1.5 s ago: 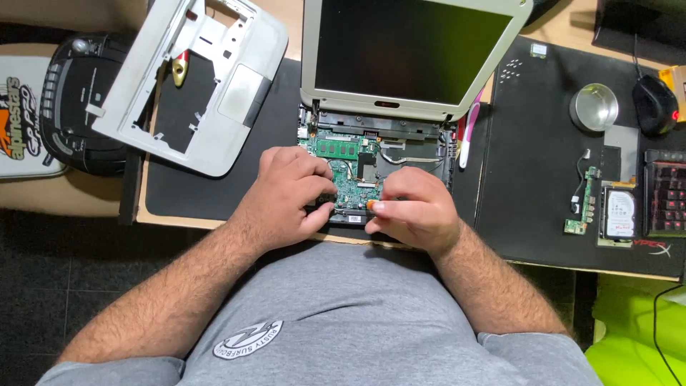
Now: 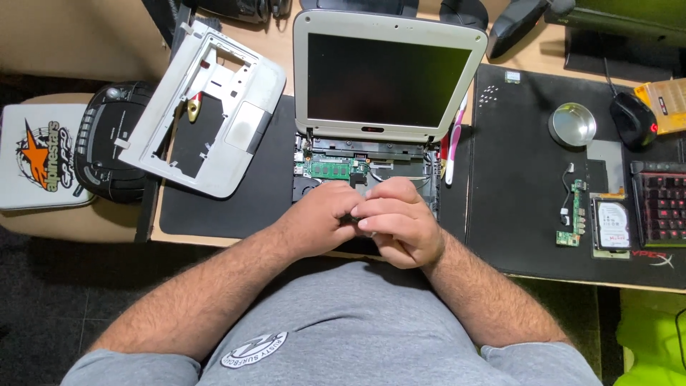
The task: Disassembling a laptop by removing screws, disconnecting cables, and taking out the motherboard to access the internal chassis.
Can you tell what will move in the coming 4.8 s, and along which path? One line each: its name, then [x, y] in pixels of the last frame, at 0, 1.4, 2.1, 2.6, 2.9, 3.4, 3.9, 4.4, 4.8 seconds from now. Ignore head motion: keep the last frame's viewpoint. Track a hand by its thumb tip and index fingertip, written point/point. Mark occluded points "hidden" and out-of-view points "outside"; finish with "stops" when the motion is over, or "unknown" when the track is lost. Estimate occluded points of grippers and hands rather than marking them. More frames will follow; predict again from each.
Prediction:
orange and red screwdriver: hidden [377, 213] [363, 213] [365, 214] [363, 214] [376, 210] [375, 212] [380, 211] [389, 207]
left hand: [366, 226]/[357, 221] [370, 224]/[359, 215] [348, 221]/[338, 214] [348, 216]/[337, 217] [348, 214]/[337, 217] [347, 216]/[339, 216] [346, 219]/[340, 215] [347, 220]/[342, 213] [359, 216]/[352, 204]
right hand: [371, 232]/[358, 225] [361, 226]/[361, 222] [376, 213]/[360, 207] [368, 212]/[360, 204] [365, 216]/[353, 206] [364, 214]/[363, 196] [365, 215]/[363, 203] [373, 213]/[375, 204] [380, 210]/[392, 200]

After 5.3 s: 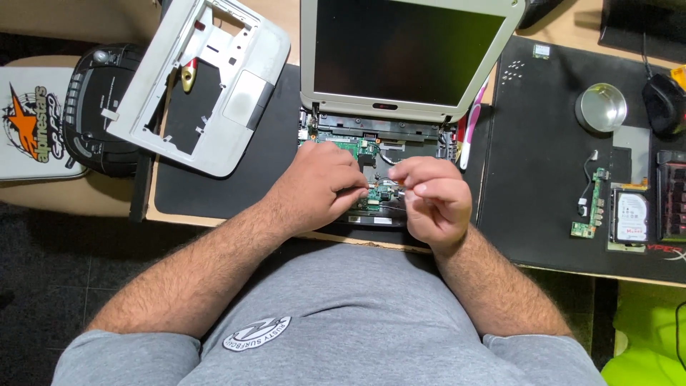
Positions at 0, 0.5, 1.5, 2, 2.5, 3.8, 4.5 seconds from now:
orange and red screwdriver: [404, 192] [459, 151] [539, 92] [526, 89] [539, 95] [401, 192] [402, 184]
tiny silver screw: hidden [381, 198] hidden hidden [505, 80] stops
left hand: [366, 189]/[363, 189] [379, 197]/[385, 198] [349, 204]/[345, 195] [345, 201]/[343, 194] [340, 198]/[343, 188] [308, 206]/[308, 179] [311, 207]/[312, 186]
right hand: [408, 192]/[415, 192] [380, 197]/[380, 199] [526, 92]/[521, 91] [512, 87]/[511, 87] [524, 91]/[523, 90] [385, 202]/[394, 186] [371, 191]/[376, 175]

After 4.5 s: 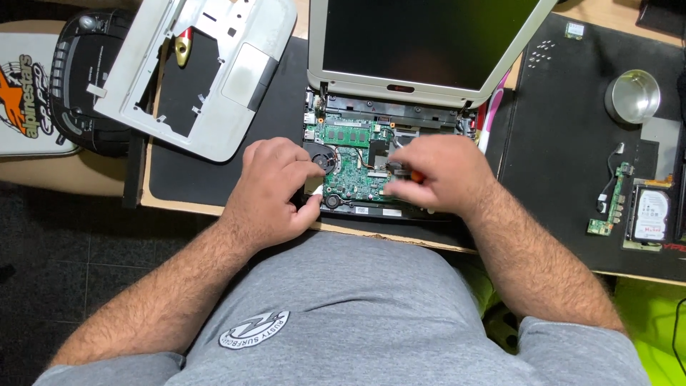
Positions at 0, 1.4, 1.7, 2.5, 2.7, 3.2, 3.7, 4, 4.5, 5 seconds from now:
orange and red screwdriver: [416, 175] [429, 158] [416, 169] [410, 170] [411, 171] [409, 169] [427, 139] [427, 137] [431, 139] [421, 152]
right hand: [383, 181]/[388, 163] [399, 157]/[428, 160] [388, 169]/[396, 161] [389, 157]/[387, 155] [390, 156]/[388, 155] [392, 156]/[389, 154] [403, 134]/[403, 131] [399, 134]/[400, 130] [403, 132]/[403, 132] [395, 145]/[394, 145]

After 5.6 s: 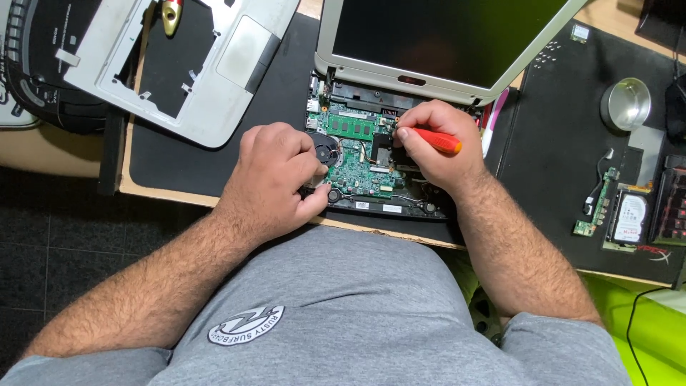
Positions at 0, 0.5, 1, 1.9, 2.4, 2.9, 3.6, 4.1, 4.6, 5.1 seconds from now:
orange and red screwdriver: [430, 138] [417, 115] [411, 113] [411, 133] [402, 131] [401, 131] [397, 131] [396, 132] [398, 136] [439, 153]
right hand: [401, 131]/[402, 132] [392, 123]/[394, 114] [384, 126]/[395, 121] [393, 135]/[390, 118] [389, 129]/[387, 121] [390, 130]/[388, 118] [388, 128]/[388, 114] [387, 129]/[387, 117] [393, 136]/[388, 121] [409, 158]/[411, 146]

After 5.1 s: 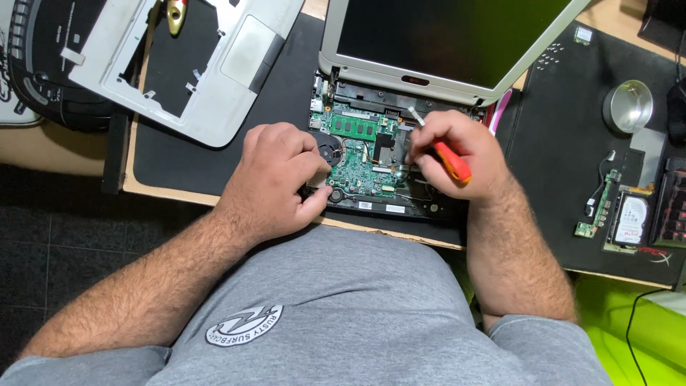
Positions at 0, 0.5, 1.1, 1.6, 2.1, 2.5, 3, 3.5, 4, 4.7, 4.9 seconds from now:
orange and red screwdriver: [444, 153] [410, 184] [417, 178] [405, 176] [405, 182] [404, 185] [400, 190] [394, 192] [398, 194] [392, 195] [390, 195]
left hand: [327, 185]/[322, 174] [303, 188]/[315, 136] [306, 188]/[321, 160] [309, 189]/[322, 156] [314, 189]/[323, 159] [318, 192]/[323, 166] [318, 185]/[324, 164] stops
right hand: [414, 158]/[416, 146] [397, 196]/[393, 167] [400, 187]/[399, 166] [387, 199]/[389, 167] [389, 197]/[388, 168] [387, 196]/[390, 173] [380, 197]/[383, 174] [372, 190]/[382, 181] stops

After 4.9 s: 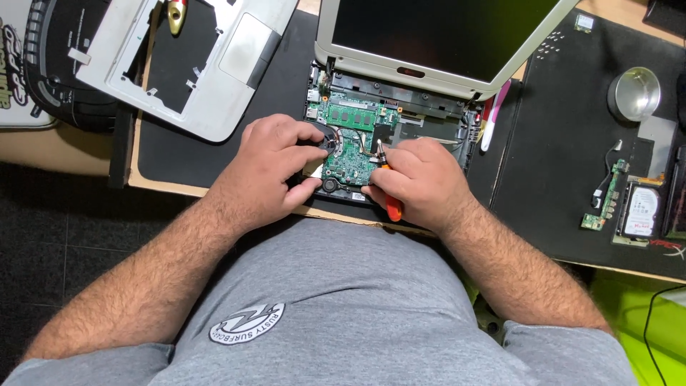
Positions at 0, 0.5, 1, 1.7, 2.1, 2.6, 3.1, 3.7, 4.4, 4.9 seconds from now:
orange and red screwdriver: [389, 189] [401, 186] [399, 192] [401, 186] [400, 182] [416, 177] [454, 168] [425, 201] [427, 195] [491, 161]
green laptop motherboard: [350, 144] [351, 144] [350, 145] [352, 141] [354, 139] [359, 136] [377, 144] [357, 163] [365, 156] [415, 110]
black cooling fan: [322, 137] [320, 139] [320, 140] [320, 140] [320, 139] [322, 141] [328, 146] [328, 172] [330, 153] [331, 141]
left hand: [318, 180]/[322, 156] [305, 179]/[302, 153] [306, 180]/[301, 166] [311, 182]/[313, 154] [320, 176]/[313, 151] [321, 178]/[312, 144] [324, 176]/[318, 143] [305, 246]/[338, 156] [362, 194]/[352, 167] [366, 149]/[370, 113]
right hand: [368, 182]/[378, 177] [379, 187]/[378, 175] [375, 190]/[380, 183] [379, 186]/[383, 176] [381, 177]/[383, 171] [395, 166]/[388, 166] [422, 171]/[418, 165] [398, 201]/[409, 188] [399, 204]/[400, 188] [466, 156]/[479, 152]

